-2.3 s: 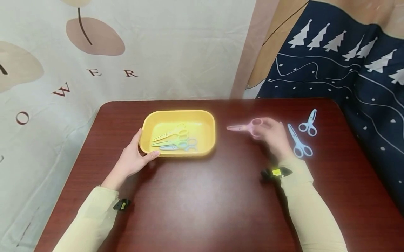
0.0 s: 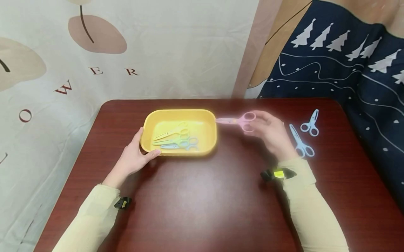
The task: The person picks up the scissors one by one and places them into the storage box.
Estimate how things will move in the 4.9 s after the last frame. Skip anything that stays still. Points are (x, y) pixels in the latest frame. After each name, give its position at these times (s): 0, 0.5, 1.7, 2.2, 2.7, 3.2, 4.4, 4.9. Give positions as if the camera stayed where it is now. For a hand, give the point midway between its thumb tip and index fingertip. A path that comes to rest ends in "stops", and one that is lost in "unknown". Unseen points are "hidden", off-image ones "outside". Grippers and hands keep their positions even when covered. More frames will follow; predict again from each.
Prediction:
small pink scissors: (237, 122) (232, 120) (220, 117) (216, 116) (211, 115) (206, 115) (196, 116) (192, 117)
right hand: (240, 117) (235, 116) (222, 113) (218, 112) (214, 111) (208, 111) (196, 113) (192, 115)

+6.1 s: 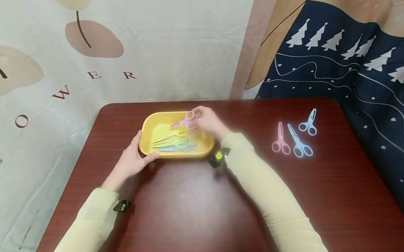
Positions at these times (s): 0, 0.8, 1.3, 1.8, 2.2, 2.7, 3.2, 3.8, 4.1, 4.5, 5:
small pink scissors: (184, 122) (181, 123) (179, 126) (176, 126) stops
right hand: (183, 121) (180, 121) (179, 124) (180, 122) (182, 120) (184, 118) (186, 116) (194, 118) (199, 118) (206, 118) (215, 119)

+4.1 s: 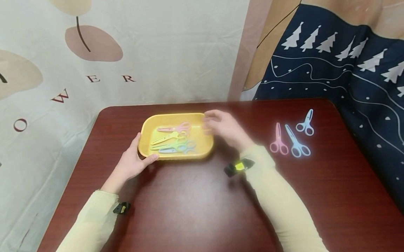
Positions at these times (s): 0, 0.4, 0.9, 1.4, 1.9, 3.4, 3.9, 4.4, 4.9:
right hand: (197, 119) (204, 119) (213, 120) (221, 119) (229, 118) (256, 122) (262, 125) (265, 130) (267, 137)

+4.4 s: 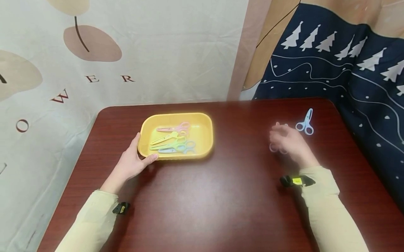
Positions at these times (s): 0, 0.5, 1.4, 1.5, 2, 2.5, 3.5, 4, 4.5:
right hand: (265, 130) (267, 136) (274, 144) (274, 144) (274, 143) (275, 140) (273, 145) (272, 139) (271, 134)

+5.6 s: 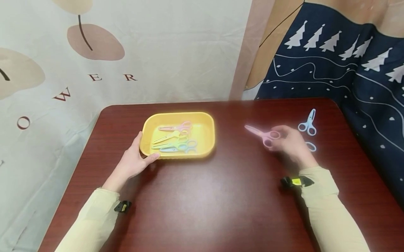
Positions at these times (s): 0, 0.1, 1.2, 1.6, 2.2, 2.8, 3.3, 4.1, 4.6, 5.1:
larger pink scissors: (263, 135) (260, 135) (251, 131) (247, 129) (243, 128) (237, 126) (231, 126) (217, 127) (211, 129) (206, 129)
right hand: (263, 136) (261, 136) (253, 131) (250, 130) (246, 129) (238, 126) (232, 126) (218, 126) (212, 126) (207, 128)

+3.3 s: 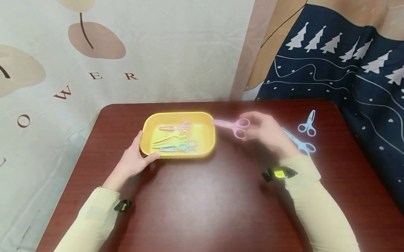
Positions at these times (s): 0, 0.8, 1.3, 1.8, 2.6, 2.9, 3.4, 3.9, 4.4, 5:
larger pink scissors: (232, 126) (218, 127) (212, 129) (207, 129) (201, 130) (198, 132) (194, 135) (192, 137) (188, 139) (187, 140)
right hand: (233, 126) (219, 126) (213, 125) (207, 128) (204, 131) (201, 131) (195, 133) (193, 134) (190, 136) (191, 133)

